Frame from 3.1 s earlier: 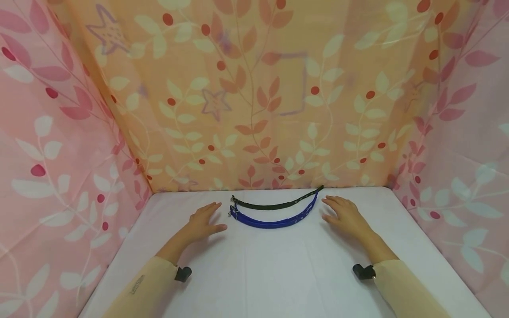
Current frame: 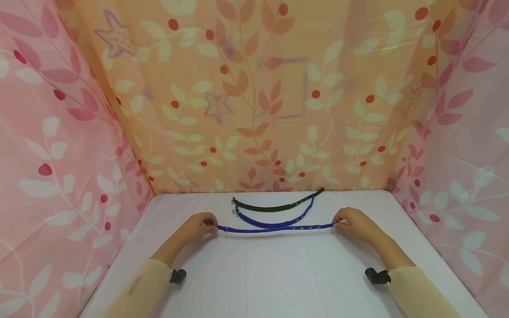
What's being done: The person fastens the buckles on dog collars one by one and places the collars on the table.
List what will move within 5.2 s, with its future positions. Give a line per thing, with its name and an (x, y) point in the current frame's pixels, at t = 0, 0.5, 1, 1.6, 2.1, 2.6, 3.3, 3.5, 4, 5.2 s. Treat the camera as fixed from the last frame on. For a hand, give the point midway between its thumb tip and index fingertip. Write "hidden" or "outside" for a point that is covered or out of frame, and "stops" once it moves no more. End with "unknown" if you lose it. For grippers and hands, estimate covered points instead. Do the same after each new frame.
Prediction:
blue dog collar: (275, 229) (275, 227) (274, 232) (274, 238) (281, 251) (284, 261) (283, 274) (283, 277) (282, 282) (272, 265)
left hand: (216, 228) (209, 225) (200, 217) (207, 212) (232, 222) (249, 236) (265, 247) (270, 251) (276, 256) (257, 244)
right hand: (334, 226) (338, 223) (347, 216) (341, 209) (327, 214) (307, 230) (283, 251) (280, 256) (277, 260) (281, 253)

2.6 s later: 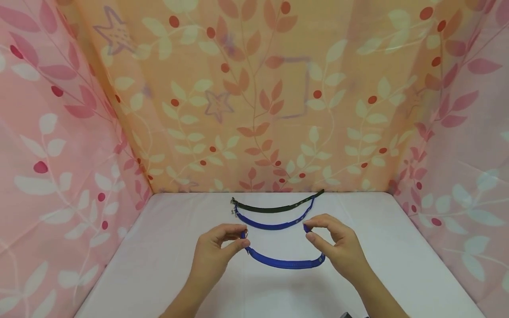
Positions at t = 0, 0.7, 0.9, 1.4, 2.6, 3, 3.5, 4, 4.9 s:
blue dog collar: (283, 264) (281, 277) (281, 280) (281, 285) (271, 268) (272, 265) (274, 263) (275, 267) (276, 269)
left hand: (247, 238) (264, 249) (269, 253) (274, 259) (256, 246) (256, 246) (262, 247) (264, 248) (273, 256)
right hand: (306, 232) (282, 253) (279, 258) (276, 262) (280, 255) (282, 254) (283, 253) (281, 254) (275, 258)

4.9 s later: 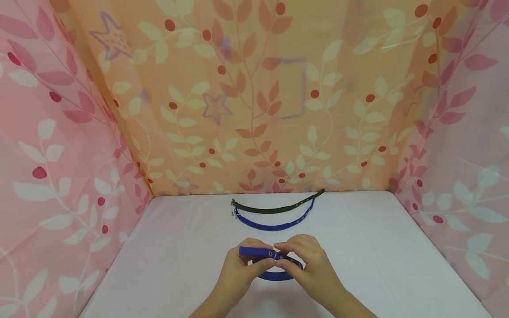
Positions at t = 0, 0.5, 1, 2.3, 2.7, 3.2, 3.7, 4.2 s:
left hand: (273, 256) (272, 255) (263, 248) (275, 255) (285, 270) (274, 256) (268, 250) (267, 250)
right hand: (274, 259) (274, 262) (281, 263) (283, 250) (283, 251) (288, 248) (292, 251) (288, 255)

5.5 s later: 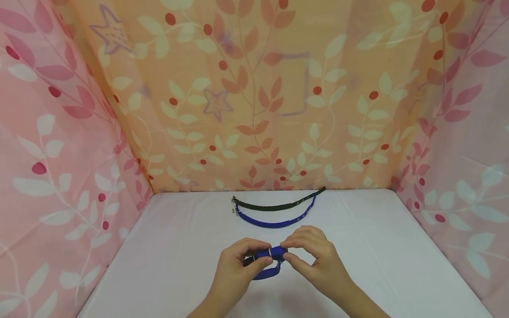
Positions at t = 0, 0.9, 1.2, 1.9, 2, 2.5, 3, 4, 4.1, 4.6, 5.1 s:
blue dog collar: (266, 261) (272, 261) (280, 263) (279, 253) (279, 254) (276, 256) (276, 256) (273, 259) (273, 259) (271, 263) (271, 262)
left hand: (271, 254) (261, 248) (251, 240) (256, 238) (266, 244) (272, 250) stops
right hand: (282, 253) (282, 252) (283, 252) (287, 244) (287, 244) (285, 246) (284, 248) stops

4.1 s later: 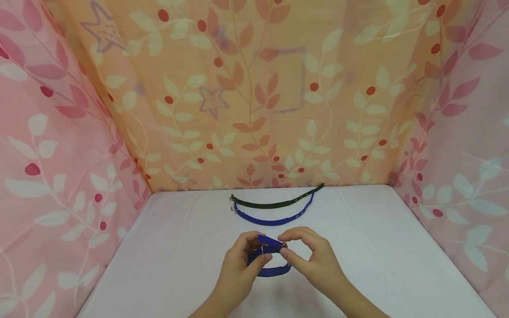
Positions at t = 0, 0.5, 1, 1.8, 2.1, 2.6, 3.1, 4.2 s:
blue dog collar: (271, 257) (269, 261) (269, 261) (275, 270) (267, 268) (265, 265) (265, 266) (267, 258)
left hand: (269, 248) (269, 248) (267, 249) (276, 257) (270, 253) (270, 255) (270, 256) (261, 252)
right hand: (279, 246) (278, 250) (280, 249) (278, 253) (279, 256) (283, 260) (286, 261) (281, 259)

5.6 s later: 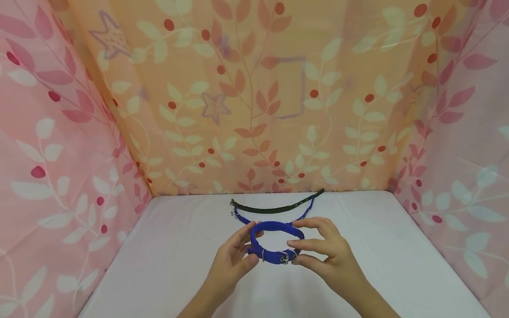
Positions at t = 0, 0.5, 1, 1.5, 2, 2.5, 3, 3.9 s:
blue dog collar: (276, 244) (275, 243) (270, 242) (245, 236) (223, 233) (212, 234) (212, 238) (212, 241)
left hand: (257, 238) (256, 238) (250, 238) (226, 235) (207, 233) (197, 234) (195, 239) (197, 241)
right hand: (290, 253) (291, 237) (285, 239) (259, 235) (235, 230) (222, 232) (221, 236) (221, 240)

